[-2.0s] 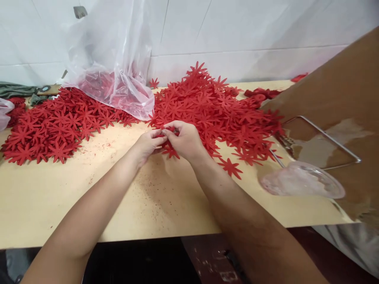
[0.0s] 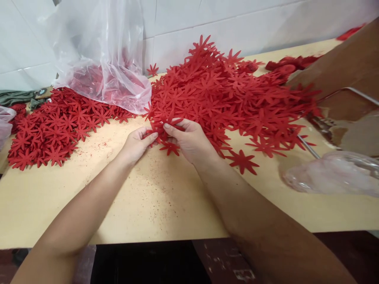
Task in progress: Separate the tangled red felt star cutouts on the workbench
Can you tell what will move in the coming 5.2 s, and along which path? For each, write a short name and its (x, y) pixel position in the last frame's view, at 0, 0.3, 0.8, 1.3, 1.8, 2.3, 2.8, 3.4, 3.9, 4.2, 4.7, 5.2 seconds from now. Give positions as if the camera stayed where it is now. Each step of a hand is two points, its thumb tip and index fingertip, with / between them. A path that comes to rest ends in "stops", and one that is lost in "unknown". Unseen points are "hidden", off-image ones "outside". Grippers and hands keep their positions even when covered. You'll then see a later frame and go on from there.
small stack of red felt star cutouts: (155, 131) (151, 128) (159, 119) (141, 124) (140, 126) (137, 127) (142, 127) (146, 128) (132, 122) (141, 128) (141, 123) (143, 123)
red felt star cutout: (175, 126) (185, 119) hidden hidden hidden hidden hidden hidden hidden hidden hidden hidden
red felt star cutout: hidden hidden (174, 119) (177, 119) (168, 124) hidden hidden hidden hidden hidden hidden hidden
red felt star cutout: hidden hidden hidden hidden hidden hidden (168, 124) (165, 132) hidden hidden hidden hidden
left hand: (159, 132)/(157, 136) (157, 128)/(157, 127) (167, 113)/(167, 120) (151, 122)/(149, 125) (153, 125)/(150, 126) (151, 127)/(145, 125) (160, 130)/(151, 127) (161, 126)/(152, 138) (144, 116)/(137, 128) (159, 126)/(151, 130) (154, 125)/(149, 121) (161, 123)/(154, 120)
right hand: (160, 123)/(165, 125) (171, 115)/(176, 120) (160, 122)/(162, 128) (162, 118)/(173, 133) (163, 120)/(170, 130) (186, 109)/(195, 95) (159, 126)/(162, 132) (148, 139)/(159, 146) unknown

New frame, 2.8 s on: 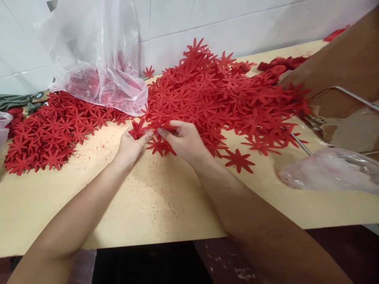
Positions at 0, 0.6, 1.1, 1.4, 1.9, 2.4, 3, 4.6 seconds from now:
small stack of red felt star cutouts: (139, 129) (144, 131) (130, 124) (139, 131) (138, 125) (141, 125) (140, 124) (150, 132)
red felt star cutout: (165, 125) (162, 134) hidden hidden hidden hidden hidden hidden
left hand: (158, 132)/(148, 129) (158, 128)/(149, 140) (142, 119)/(135, 130) (157, 128)/(148, 132) (152, 127)/(146, 123) (158, 125)/(151, 122) (144, 121)/(146, 121) (159, 131)/(156, 120)
right hand: (156, 128)/(160, 134) (146, 142)/(157, 148) unknown

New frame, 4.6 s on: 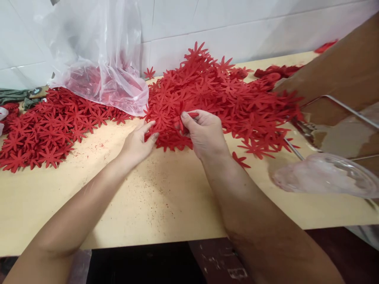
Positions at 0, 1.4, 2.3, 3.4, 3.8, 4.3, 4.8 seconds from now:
small stack of red felt star cutouts: (149, 132) (144, 128) (152, 129) (154, 132) (152, 135) (152, 123) (162, 123)
left hand: (158, 132)/(155, 120) (147, 118)/(141, 129) (148, 125)/(144, 131) (155, 125)/(148, 132) (161, 129)/(146, 138) (156, 119)/(153, 115) (176, 121)/(167, 127)
right hand: (177, 110)/(181, 119) (161, 123)/(166, 129) (158, 128)/(161, 131) (166, 114)/(158, 127) (153, 134)/(155, 133) (171, 111)/(176, 124) (165, 115)/(171, 128)

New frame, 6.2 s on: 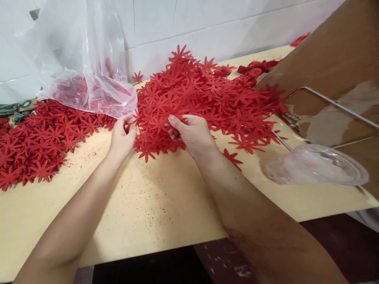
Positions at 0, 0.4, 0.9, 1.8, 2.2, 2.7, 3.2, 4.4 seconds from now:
small stack of red felt star cutouts: (131, 125) (131, 125) (140, 129) (140, 131) (140, 129) (140, 125) (142, 131) (146, 134)
left hand: (137, 127)/(136, 118) (142, 121)/(138, 126) (146, 129)/(145, 121) (149, 130)/(146, 130) (149, 133)/(146, 126) (151, 127)/(146, 133) (155, 132)/(151, 132) (147, 124)/(145, 134)
right hand: (163, 114)/(169, 124) (171, 112)/(172, 118) (148, 130)/(146, 125) (180, 102)/(182, 121) (172, 108)/(179, 124) (155, 123)/(157, 119) (181, 109)/(183, 110) (147, 131)/(148, 131)

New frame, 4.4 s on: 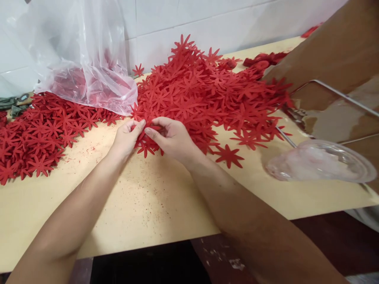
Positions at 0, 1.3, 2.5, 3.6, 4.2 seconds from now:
small stack of red felt star cutouts: (145, 129) (139, 130) hidden (146, 126) (135, 127)
left hand: (147, 118)/(144, 129) (140, 139)/(146, 124) (154, 143)/(156, 145) (160, 124)/(151, 128) (136, 132)/(134, 132)
right hand: (146, 125)/(148, 126) (179, 102)/(187, 103) unknown

